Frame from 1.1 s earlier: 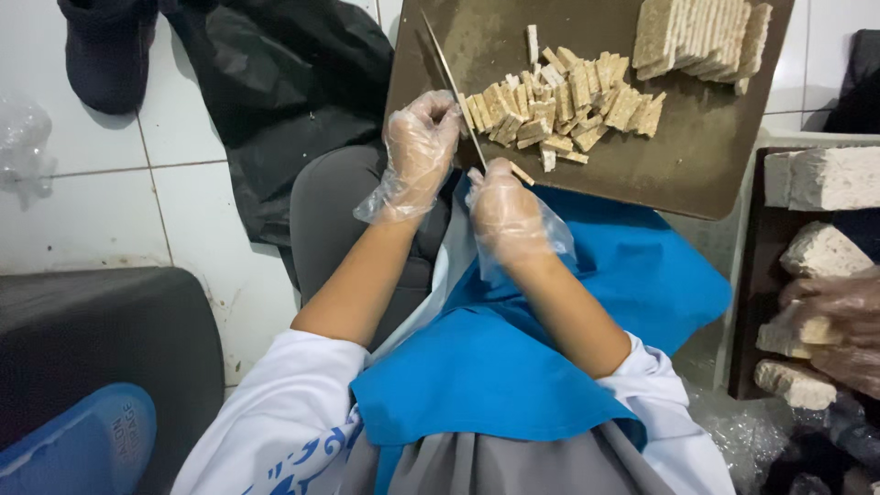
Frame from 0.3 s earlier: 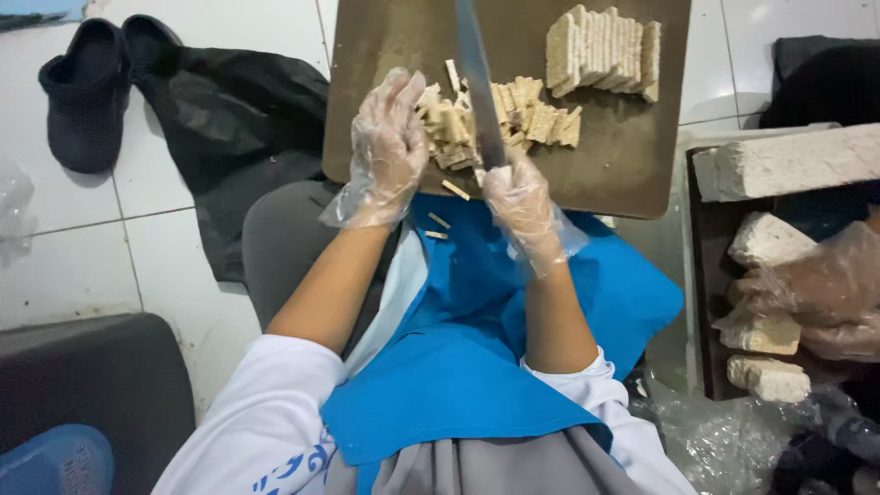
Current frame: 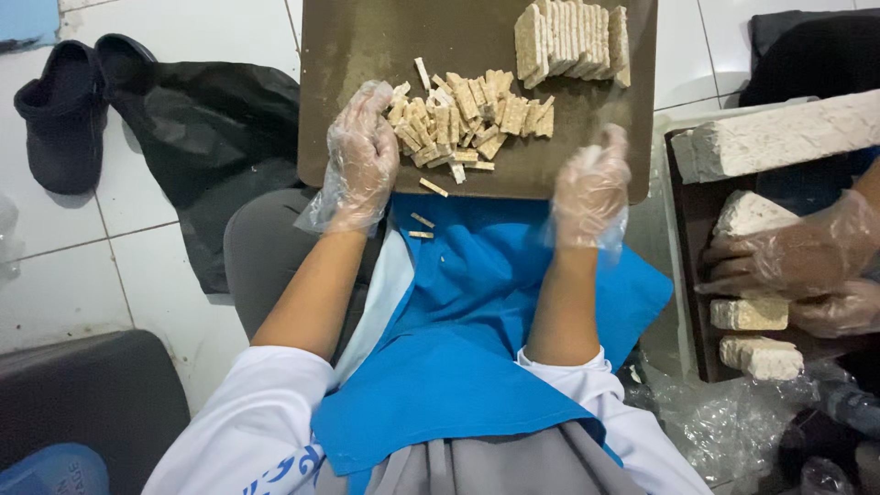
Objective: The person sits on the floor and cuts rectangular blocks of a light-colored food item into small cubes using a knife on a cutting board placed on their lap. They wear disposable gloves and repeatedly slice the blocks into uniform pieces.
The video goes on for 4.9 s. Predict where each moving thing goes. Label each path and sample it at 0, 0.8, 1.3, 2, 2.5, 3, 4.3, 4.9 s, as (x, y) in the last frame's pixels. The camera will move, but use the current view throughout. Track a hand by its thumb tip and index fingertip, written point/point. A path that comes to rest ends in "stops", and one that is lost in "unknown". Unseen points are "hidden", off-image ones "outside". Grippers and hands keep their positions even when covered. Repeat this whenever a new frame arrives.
white-handled kitchen knife: (606, 121) (626, 141) (626, 141) (633, 136) (624, 134) (465, 131) (446, 142) (446, 139)
small stack of tempeh slices: (531, 44) (531, 44) (531, 44) (531, 44) (527, 45) (342, 27) (407, 136) (408, 136)
pile of cut tempeh strips: (461, 117) (487, 105) stops
left hand: (381, 122)/(387, 89) (376, 127)/(383, 94) (445, 158)/(384, 82) (568, 34)/outside (519, 33)/(526, 20) outside (420, 171)/(375, 98) (415, 173)/(386, 101)
right hand: (587, 159)/(604, 135) (423, 238)/(411, 222) (467, 192)/(463, 190) (577, 176)/(621, 155) (592, 176)/(622, 145) (493, 200)/(492, 166) (463, 200)/(463, 172) (463, 200)/(463, 168)

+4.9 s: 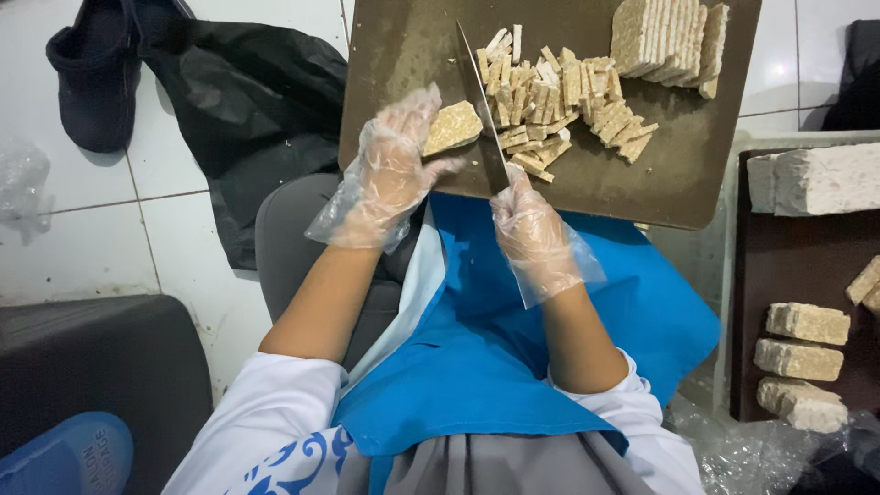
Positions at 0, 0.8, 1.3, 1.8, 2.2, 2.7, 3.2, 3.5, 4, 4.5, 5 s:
small stack of tempeh slices: (451, 128) (452, 128) (452, 128) (464, 123) (464, 128) (470, 127) (466, 128) stops
left hand: (453, 168)/(432, 88) (449, 158)/(428, 85) (458, 158)/(438, 96) (464, 141)/(462, 98) (463, 145)/(464, 101) (458, 134)/(460, 99) (458, 132)/(463, 97) (454, 135)/(460, 102) (456, 131)/(457, 101) (458, 132)/(461, 107) (454, 129)/(453, 106)
right hand: (498, 201)/(503, 167) (499, 195)/(506, 197) (500, 197)/(512, 191) (508, 207)/(519, 206) (504, 206)/(515, 208) (505, 206)/(517, 204) (493, 188)/(510, 185) (498, 198)/(515, 194) (493, 181)/(510, 184) (489, 188)/(507, 188) (494, 203)/(506, 198)

